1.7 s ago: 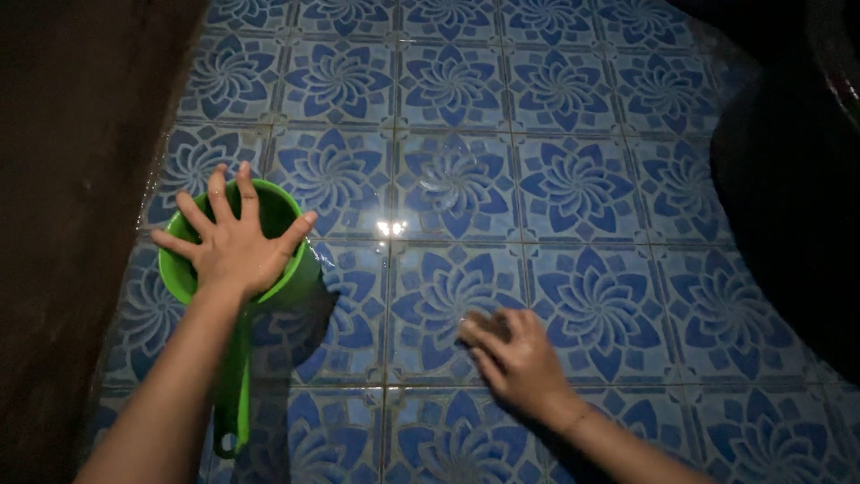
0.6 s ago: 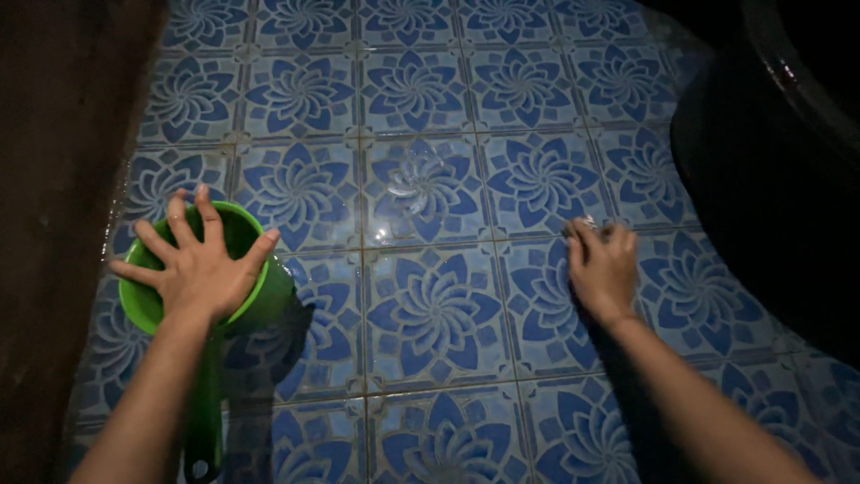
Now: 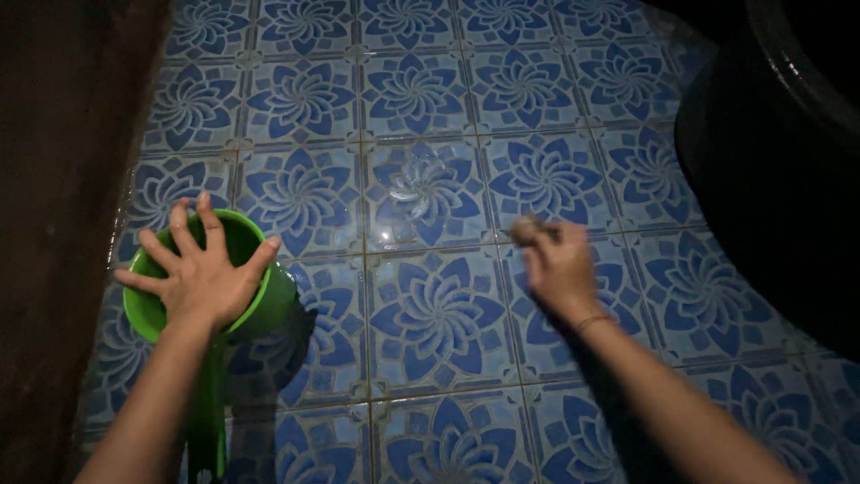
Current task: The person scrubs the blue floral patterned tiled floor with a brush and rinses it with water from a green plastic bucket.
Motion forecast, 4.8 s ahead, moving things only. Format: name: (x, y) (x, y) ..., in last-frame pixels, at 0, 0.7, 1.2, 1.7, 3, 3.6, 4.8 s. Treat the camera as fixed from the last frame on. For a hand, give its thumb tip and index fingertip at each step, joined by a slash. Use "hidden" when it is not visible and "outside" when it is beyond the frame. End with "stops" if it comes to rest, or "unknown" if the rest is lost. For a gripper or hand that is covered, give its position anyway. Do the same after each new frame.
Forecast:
wooden scrub brush: (536, 235) (502, 276) (615, 194) (454, 223) (387, 204) (644, 157) (644, 174)
left hand: (274, 242)/(203, 200) (274, 242)/(204, 202) (274, 237)/(202, 199) (267, 229)/(193, 195) (268, 228)/(190, 187) (272, 223)/(193, 180) (273, 223)/(193, 179)
right hand: (531, 254)/(529, 238) (497, 299)/(491, 267) (604, 212)/(613, 204) (457, 244)/(448, 222) (396, 230)/(383, 205) (620, 173)/(637, 161) (627, 196)/(645, 174)

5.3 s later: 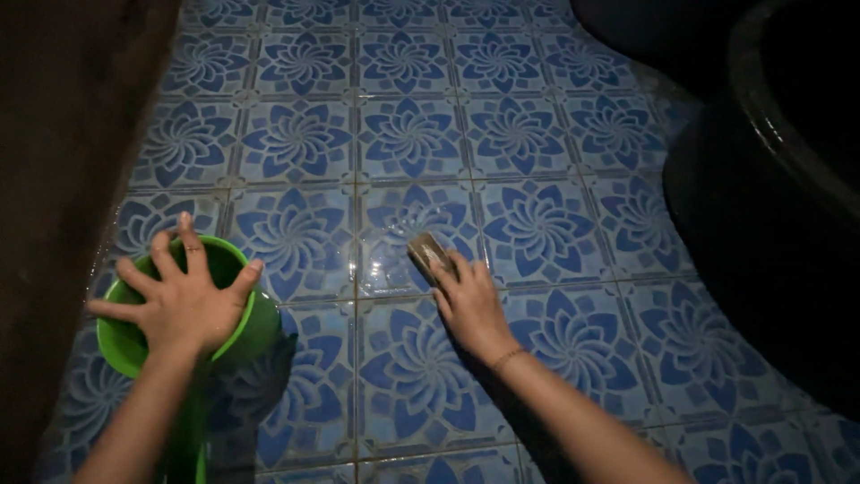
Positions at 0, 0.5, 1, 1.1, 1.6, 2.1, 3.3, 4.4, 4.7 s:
green plastic water dipper: (185, 317) (199, 320) (211, 323) (221, 320) (257, 314) (361, 299) (369, 298) stops
wooden scrub brush: (434, 261) (669, 254) (476, 310) (450, 334) (607, 286) (527, 370) (780, 366) (536, 306) (549, 372)
left hand: (257, 263)/(180, 219) (264, 268)/(192, 227) (274, 267)/(199, 226) (284, 264)/(210, 222) (322, 265)/(252, 214) (422, 277)/(371, 211) (426, 275)/(379, 208) (429, 278)/(381, 209) (433, 277)/(385, 209)
right hand: (442, 291)/(439, 258) (647, 272)/(662, 249) (474, 343)/(472, 309) (456, 372)/(453, 335) (595, 310)/(604, 283) (533, 412)/(531, 372) (767, 356)/(777, 345) (533, 335)/(524, 302) (553, 411)/(549, 377)

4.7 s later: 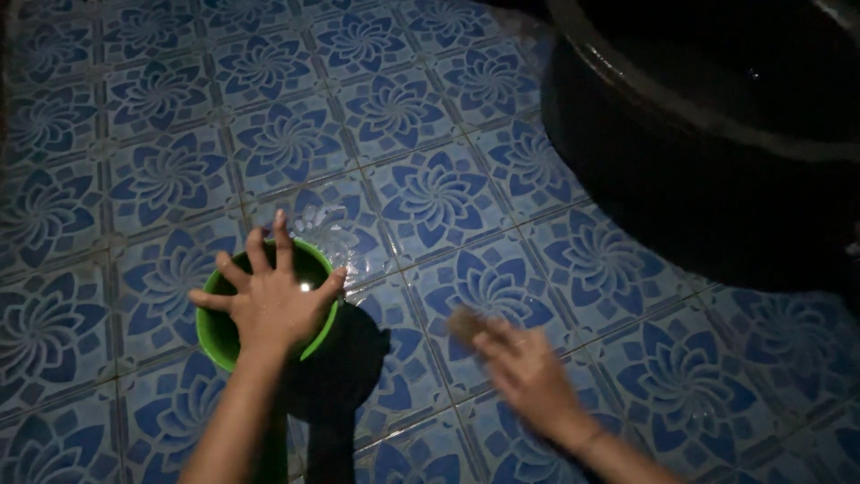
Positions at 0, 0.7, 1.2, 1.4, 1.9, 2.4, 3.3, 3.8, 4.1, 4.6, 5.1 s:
green plastic water dipper: (267, 311) (256, 334) (239, 350) (239, 350) (240, 340) (306, 311) (469, 258) (488, 235) (494, 232) (496, 234) (491, 239)
wooden scrub brush: (477, 332) (408, 382) (566, 297) (546, 280) (521, 322) (612, 314) (669, 382) (740, 391) (644, 409) (724, 321) (760, 323)
left hand: (344, 272)/(277, 216) (331, 285)/(267, 245) (297, 312)/(293, 341) (432, 280)/(455, 310) (307, 321)/(219, 276) (367, 302)/(302, 243) (521, 278)/(476, 201) (546, 239)/(500, 171) (554, 241)/(506, 175) (555, 246)/(505, 182) (547, 242)/(500, 181)
right hand: (488, 367)/(478, 337) (430, 412)/(412, 383) (562, 323)/(561, 294) (543, 312)/(546, 283) (532, 360)/(525, 327) (604, 344)/(610, 314) (665, 419)/(670, 386) (714, 422)/(726, 396) (661, 451)/(648, 414) (696, 338)/(715, 324) (747, 351)/(756, 326)

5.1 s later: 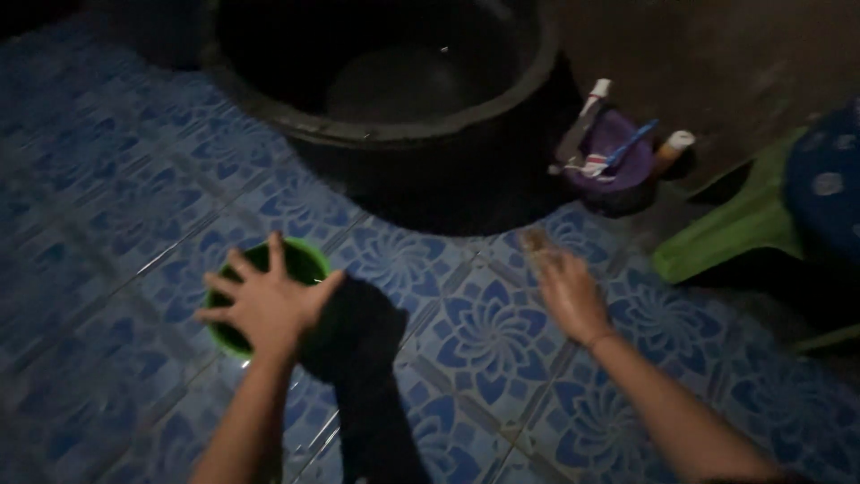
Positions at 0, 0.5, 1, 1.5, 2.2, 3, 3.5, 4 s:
green plastic water dipper: (271, 301) (271, 302) (267, 299) (270, 298) (259, 321) (257, 347) (270, 322) (215, 318)
wooden scrub brush: (540, 251) (472, 272) (539, 266) (555, 334) (401, 380) (390, 310) (498, 260) (351, 306)
left hand: (341, 271)/(271, 233) (339, 274)/(272, 234) (338, 272)/(269, 230) (343, 271)/(275, 227) (301, 329)/(293, 347) (340, 357)/(285, 277) (309, 375)/(273, 320) (260, 354)/(125, 338)
right hand: (542, 278)/(539, 255) (476, 295)/(474, 280) (529, 294)/(534, 265) (561, 373)/(553, 337) (421, 415)/(408, 379) (401, 340)/(393, 301) (493, 284)/(489, 241) (356, 328)/(344, 302)

